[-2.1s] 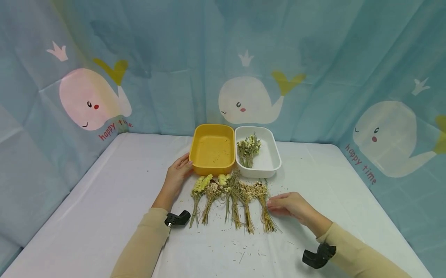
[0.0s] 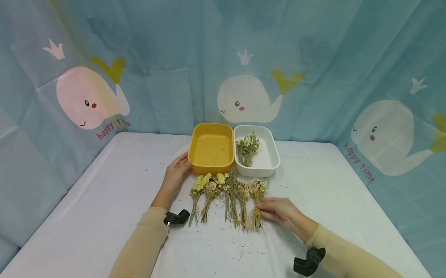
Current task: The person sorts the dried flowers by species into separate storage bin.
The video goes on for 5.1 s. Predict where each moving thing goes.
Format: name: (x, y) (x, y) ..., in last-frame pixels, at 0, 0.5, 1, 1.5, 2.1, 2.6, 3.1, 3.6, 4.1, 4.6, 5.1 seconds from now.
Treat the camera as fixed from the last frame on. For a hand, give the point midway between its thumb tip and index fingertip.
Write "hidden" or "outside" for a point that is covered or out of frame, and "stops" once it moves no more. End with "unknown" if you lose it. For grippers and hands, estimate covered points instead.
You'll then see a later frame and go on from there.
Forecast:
beige dried flower bunch: (257, 202) (262, 201) (260, 180) (239, 158) (218, 142) (210, 140) (205, 146) (205, 149) stops
right hand: (256, 205) (261, 204) (258, 182) (238, 158) (216, 145) (206, 142) (200, 150) (200, 154) (200, 157) (201, 152) (216, 158)

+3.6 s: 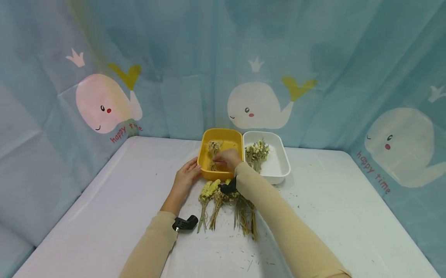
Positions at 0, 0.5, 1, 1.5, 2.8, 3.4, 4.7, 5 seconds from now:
right hand: (209, 159) (209, 161) (210, 157) (225, 163) (261, 198) (259, 208) (250, 210) (250, 210)

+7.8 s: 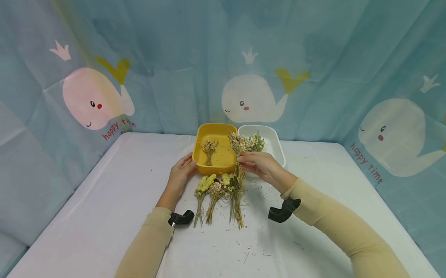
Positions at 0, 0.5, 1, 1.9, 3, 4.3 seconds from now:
beige dried flower bunch: (238, 156) (229, 145) (223, 141) (211, 145) (208, 151) (213, 150)
right hand: (236, 157) (225, 146) (218, 142) (204, 146) (203, 153) (232, 182)

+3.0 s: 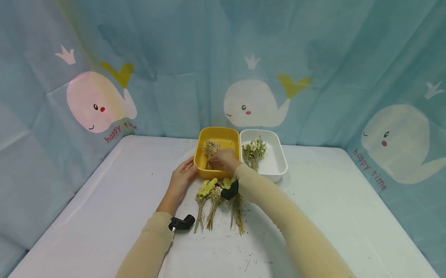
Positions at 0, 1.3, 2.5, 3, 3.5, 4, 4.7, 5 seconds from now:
right hand: (205, 156) (233, 186) (234, 199) (231, 201) (229, 201) (226, 198) (227, 198) (231, 201)

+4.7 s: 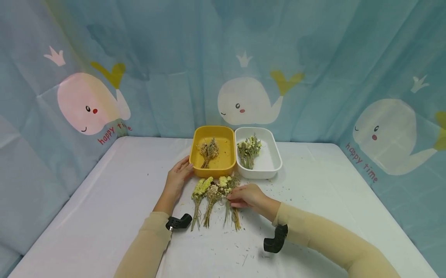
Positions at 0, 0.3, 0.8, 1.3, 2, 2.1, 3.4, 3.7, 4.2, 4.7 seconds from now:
yellow dried flower bunch: (226, 195) (230, 197) (234, 195) (247, 173) (249, 154) stops
right hand: (223, 197) (228, 199) (234, 198) (245, 176) (249, 156) (249, 154) (248, 151) (247, 154) (248, 151) (243, 175)

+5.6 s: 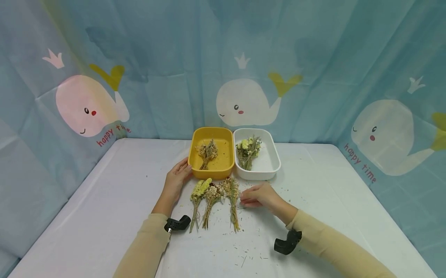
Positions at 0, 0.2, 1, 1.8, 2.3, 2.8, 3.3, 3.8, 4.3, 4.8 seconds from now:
dried flower bunch with green sprigs: (233, 203) (233, 203) (230, 202) (227, 201) (230, 202) (236, 203) (238, 199) (235, 183) (225, 165) (212, 148)
right hand: (236, 197) (234, 199) (226, 202) (223, 201) (227, 202) (234, 204) (235, 200) (232, 184) (223, 164) (210, 148)

